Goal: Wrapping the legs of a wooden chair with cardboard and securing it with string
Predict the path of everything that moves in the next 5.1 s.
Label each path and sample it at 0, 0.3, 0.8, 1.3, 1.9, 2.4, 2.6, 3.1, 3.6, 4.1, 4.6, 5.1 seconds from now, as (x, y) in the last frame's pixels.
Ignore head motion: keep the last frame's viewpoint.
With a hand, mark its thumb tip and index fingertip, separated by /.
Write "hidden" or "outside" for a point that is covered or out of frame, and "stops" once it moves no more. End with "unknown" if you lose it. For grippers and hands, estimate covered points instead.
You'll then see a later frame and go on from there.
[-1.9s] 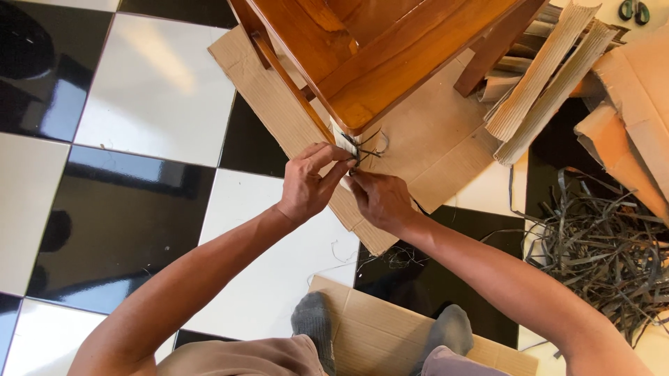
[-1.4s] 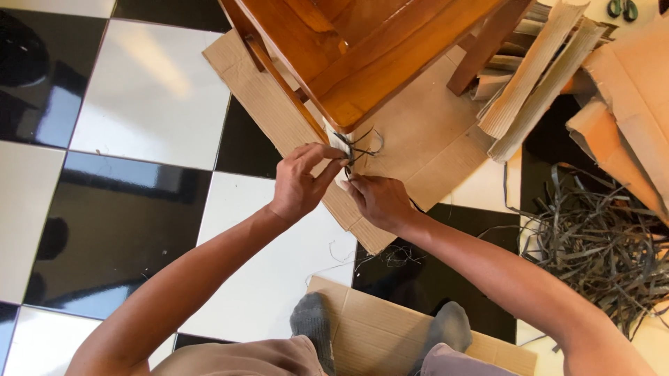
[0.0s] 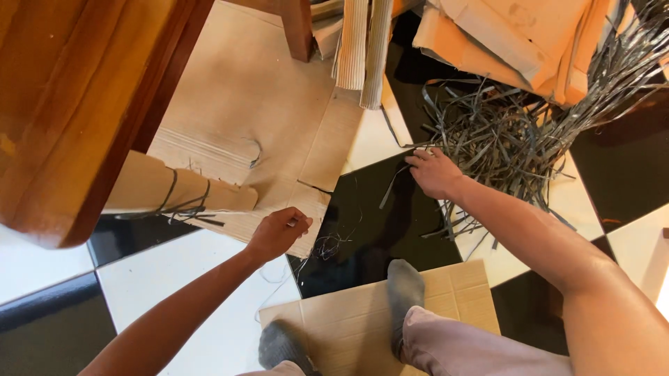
black plastic string: (410, 157) (365, 170) (303, 209) (256, 131) (240, 151) (239, 165) (246, 189) (257, 212) (255, 208) (254, 210) (254, 204) (249, 199)
left hand: (306, 224)/(305, 226) (320, 212)/(313, 197) (287, 223)/(292, 218) (202, 172)/(185, 146) (221, 174)/(217, 158) (226, 198)/(227, 198) (236, 201)/(241, 205) (250, 195)/(253, 205) (257, 209)/(258, 211) (261, 218)/(261, 211) (253, 216)/(255, 214) (237, 191)/(249, 196)
right hand: (421, 176)/(415, 169) (381, 183)/(378, 181) (320, 202)/(319, 200) (264, 130)/(264, 124) (254, 146)/(261, 146) (271, 152)/(267, 153) (280, 185)/(274, 180) (262, 220)/(261, 222) (272, 200)/(266, 199) (251, 202)/(253, 197) stops

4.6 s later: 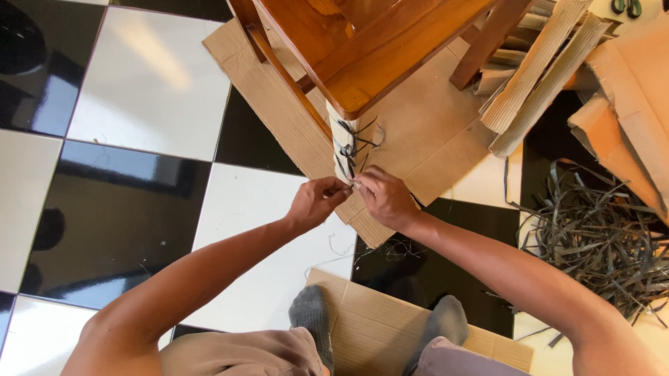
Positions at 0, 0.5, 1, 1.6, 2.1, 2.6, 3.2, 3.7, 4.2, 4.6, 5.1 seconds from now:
black plastic string: (352, 185) (349, 179) (351, 177) (350, 179) (348, 168) (350, 166) (353, 167) (351, 175) stops
left hand: (347, 195)/(347, 194) (341, 168)/(347, 177) (349, 174)/(348, 181) (344, 185)/(343, 178) (335, 175)/(330, 176) (331, 178)/(324, 185) (332, 167)/(329, 169) (342, 193)/(341, 192) (348, 172)/(343, 176) stops
right hand: (360, 183)/(354, 181) (357, 182)/(356, 181) (357, 178)/(355, 173) (355, 185)/(352, 182) (374, 165)/(373, 162) (373, 163)/(374, 162) (380, 177)/(377, 172) (358, 182)/(353, 177) (355, 178)/(351, 179) (354, 179)/(349, 181) (353, 179)/(350, 174)

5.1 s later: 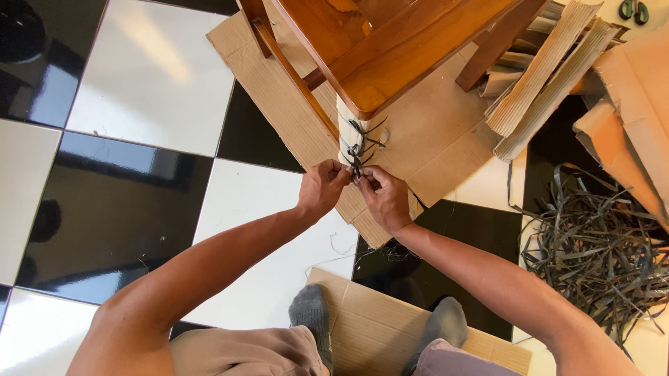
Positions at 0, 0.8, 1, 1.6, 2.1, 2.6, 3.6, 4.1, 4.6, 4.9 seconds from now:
black plastic string: (355, 174) (355, 172) (355, 173) (357, 166) (359, 166) (343, 165) stops
black plastic string: hidden hidden hidden hidden hidden hidden (504, 221) (461, 201) (390, 208) (368, 198)
left hand: (351, 173)/(350, 179) (347, 183)/(349, 174) (344, 183)/(346, 177) (336, 160)/(332, 159) (345, 160)/(341, 157) (351, 171)/(348, 164) (398, 232)/(398, 228) (411, 224)/(418, 216) (370, 209)/(370, 209) (337, 201)/(337, 201)
right hand: (358, 180)/(354, 174) (355, 179)/(352, 177) (355, 183)/(352, 180) (369, 178)/(367, 174) (365, 183)/(365, 182) (399, 201)/(397, 199) (501, 233)/(505, 230) (454, 228)/(452, 222) (407, 212)/(401, 208) (402, 205)/(403, 201)

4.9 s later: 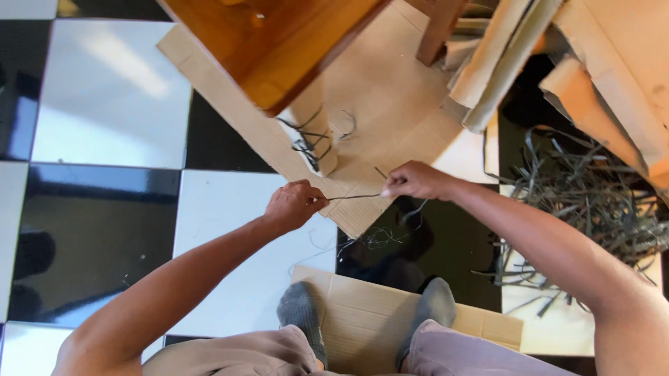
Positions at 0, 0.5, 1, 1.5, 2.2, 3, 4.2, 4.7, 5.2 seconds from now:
black plastic string: (353, 196) (346, 132) (339, 168) (327, 167) (328, 195) (327, 209) (327, 198) (329, 205) (322, 195)
left hand: (323, 204)/(323, 203) (294, 166)/(294, 155) (310, 171)/(312, 165) (306, 185)/(305, 181) (325, 194)/(325, 198) (332, 200)/(332, 202) (324, 211)/(329, 202) (322, 223)/(327, 217) (315, 204)/(319, 196)
right hand: (387, 198)/(388, 194) (355, 134)/(358, 136) (328, 155)/(331, 157) (358, 167)/(358, 172) (332, 199)/(328, 201) (331, 216)/(329, 220) (336, 197)/(333, 195) (332, 194)/(326, 192) (330, 193)/(328, 194)

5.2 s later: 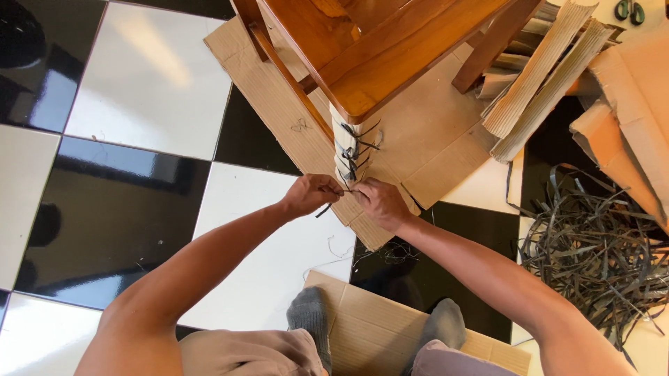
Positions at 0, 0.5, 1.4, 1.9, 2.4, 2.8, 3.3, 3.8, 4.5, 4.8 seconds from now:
black plastic string: (346, 192) (341, 187) (343, 188) (340, 189) (337, 179) (339, 177) (339, 183) (338, 184) (342, 179) (345, 180)
left hand: (338, 200)/(342, 193) (338, 196)/(342, 190) (342, 202)/(350, 180) (342, 194)/(342, 191) (328, 180)/(326, 182) (332, 174)/(330, 175) (343, 201)/(344, 198) (344, 198)/(343, 198) (343, 184)/(342, 186) (344, 186)/(344, 189)

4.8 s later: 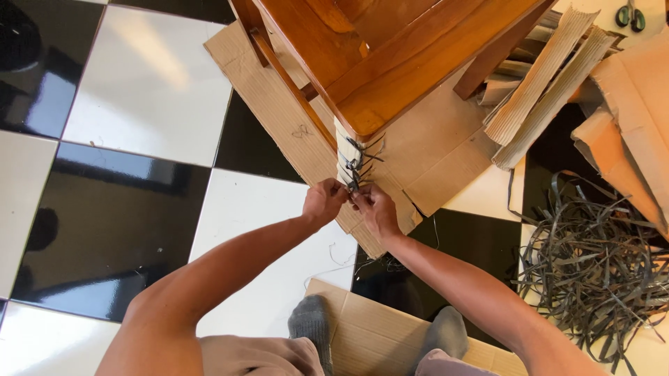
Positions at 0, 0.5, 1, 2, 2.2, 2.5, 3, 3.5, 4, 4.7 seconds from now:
wooden chair: (374, 48) (374, 48) (374, 48) (374, 48) (374, 48) (374, 48) (374, 48) (374, 48) (374, 48) (316, 4)
black plastic string: (355, 174) (355, 174) (355, 174) (355, 174) (355, 174) (355, 174) (355, 174) (355, 174) (355, 174) (369, 160)
black plastic string: (351, 192) (353, 189) (356, 192) (359, 186) (359, 187) (359, 187) (359, 187) (359, 187) (359, 187) (368, 179)
left hand: (345, 194)/(345, 196) (346, 192)/(345, 195) (346, 201)/(346, 192) (344, 187)/(343, 186) (346, 189)/(344, 187) (331, 176)/(338, 171) (232, 9)/(263, 4) outside outside outside
right hand: (353, 193)/(352, 194) (351, 198)/(348, 192) (353, 198)/(346, 190) (363, 197)/(362, 196) (361, 197)/(360, 197) (377, 205)/(373, 203) (491, 106)/(506, 50) (432, 78)/(512, 25) (367, 105)/(451, 43) (426, 36)/outside

